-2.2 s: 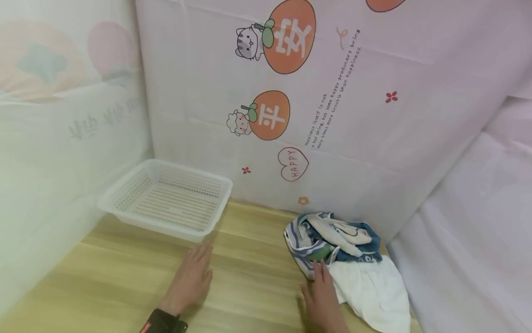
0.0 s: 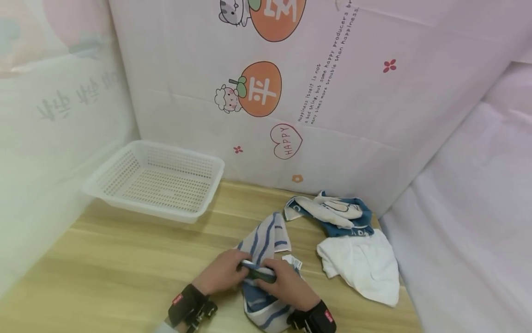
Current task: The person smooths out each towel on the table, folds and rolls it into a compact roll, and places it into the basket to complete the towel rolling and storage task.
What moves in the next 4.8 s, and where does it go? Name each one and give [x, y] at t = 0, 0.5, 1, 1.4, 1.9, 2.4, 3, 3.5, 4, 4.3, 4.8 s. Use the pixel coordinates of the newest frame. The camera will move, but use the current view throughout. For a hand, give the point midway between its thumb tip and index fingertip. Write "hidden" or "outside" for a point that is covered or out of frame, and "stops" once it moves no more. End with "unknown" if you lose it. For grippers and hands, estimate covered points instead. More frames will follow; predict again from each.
blue wavy-striped towel: [266, 268] [264, 274] [280, 230] [285, 228] [281, 260] [278, 274] [278, 273] [277, 273] [275, 266] [276, 264] [284, 252]
left hand: [254, 270] [237, 263] [217, 208] [221, 230] [211, 274] [228, 235] [231, 223] [235, 223] [234, 205] [232, 202] [234, 207]
right hand: [262, 279] [313, 256] [365, 220] [369, 242] [365, 297] [346, 281] [343, 228] [344, 234] [346, 235] [353, 230] [356, 233]

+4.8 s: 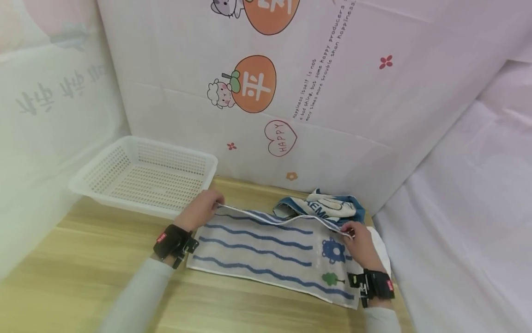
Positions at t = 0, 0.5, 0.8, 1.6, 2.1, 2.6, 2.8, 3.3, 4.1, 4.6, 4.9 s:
blue wavy-striped towel: [278, 252] [276, 258] [277, 260] [277, 261] [277, 261] [278, 262] [287, 262] [303, 264] [280, 257] [271, 262] [267, 259]
left hand: [226, 205] [218, 224] [210, 248] [218, 245] [216, 244] [218, 245] [224, 247] [255, 242] [261, 251] [256, 255] [243, 240]
right hand: [350, 232] [362, 255] [358, 278] [359, 275] [362, 282] [363, 282] [374, 275] [387, 241] [256, 256] [286, 255] [294, 258]

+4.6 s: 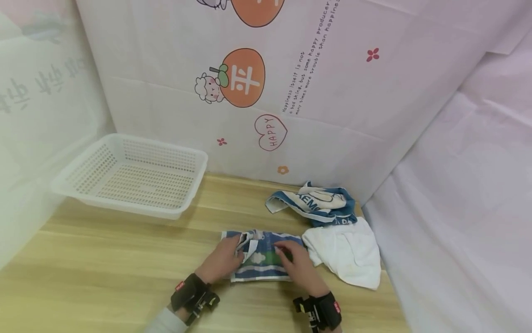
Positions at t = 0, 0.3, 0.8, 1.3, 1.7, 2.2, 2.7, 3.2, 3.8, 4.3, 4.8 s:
blue wavy-striped towel: [264, 256] [261, 253] [258, 254] [254, 254] [252, 248] [246, 243] [247, 240] [247, 237] [243, 232] [243, 230] [244, 240]
left hand: [250, 250] [237, 236] [247, 258] [247, 258] [249, 246] [242, 227] [247, 255] [243, 275] [245, 261] [249, 262] [241, 266]
right hand: [279, 249] [287, 251] [283, 264] [280, 267] [275, 266] [258, 279] [257, 283] [255, 276] [256, 266] [254, 264] [253, 269]

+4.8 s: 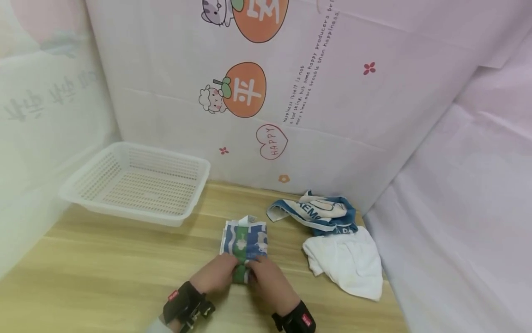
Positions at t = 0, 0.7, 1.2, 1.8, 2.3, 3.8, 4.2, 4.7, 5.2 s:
blue wavy-striped towel: [244, 246] [245, 250] [245, 251] [246, 255] [244, 249] [244, 264] [245, 262] [221, 221] [178, 194]
left hand: [241, 273] [244, 271] [247, 266] [242, 273] [245, 256] [248, 262] [247, 264] [221, 224] [171, 197]
right hand: [253, 276] [251, 273] [257, 276] [251, 278] [248, 263] [254, 266] [251, 264] [226, 223] [198, 194]

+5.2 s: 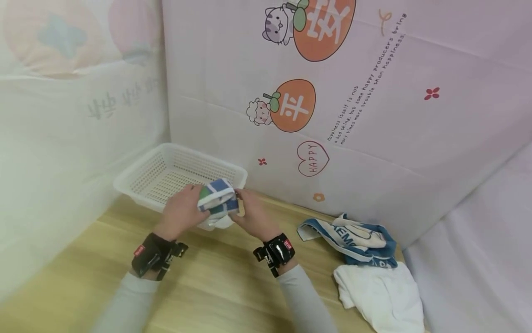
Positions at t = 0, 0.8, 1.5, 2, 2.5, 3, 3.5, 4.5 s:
blue and cream Doraemon towel: [355, 240] [355, 240] [355, 240] [355, 240] [355, 240] [350, 232] [348, 250] [312, 246]
left hand: [211, 202] [210, 185] [215, 201] [238, 195] [279, 250] [281, 252] [305, 246] [260, 236]
right hand: [236, 202] [219, 227] [220, 226] [260, 233] [346, 248] [359, 218] [299, 239] [298, 235]

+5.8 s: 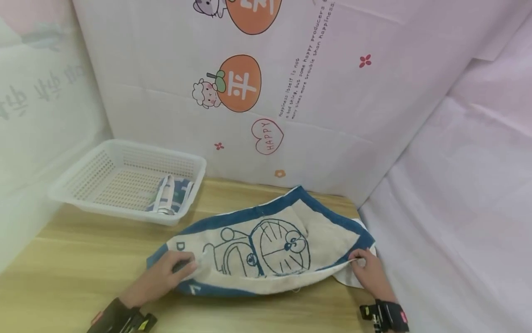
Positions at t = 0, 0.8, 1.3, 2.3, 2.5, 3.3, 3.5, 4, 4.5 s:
blue and cream Doraemon towel: [266, 248] [261, 262] [262, 264] [266, 262] [267, 261] [268, 259] [271, 258] [275, 249] [275, 252]
left hand: [198, 269] [205, 234] [215, 236] [220, 230] [226, 237] [225, 206] [221, 209] [217, 196] [224, 210]
right hand: [358, 258] [353, 267] [357, 239] [381, 267] [366, 236] [354, 220] [366, 223] [375, 215] [377, 252]

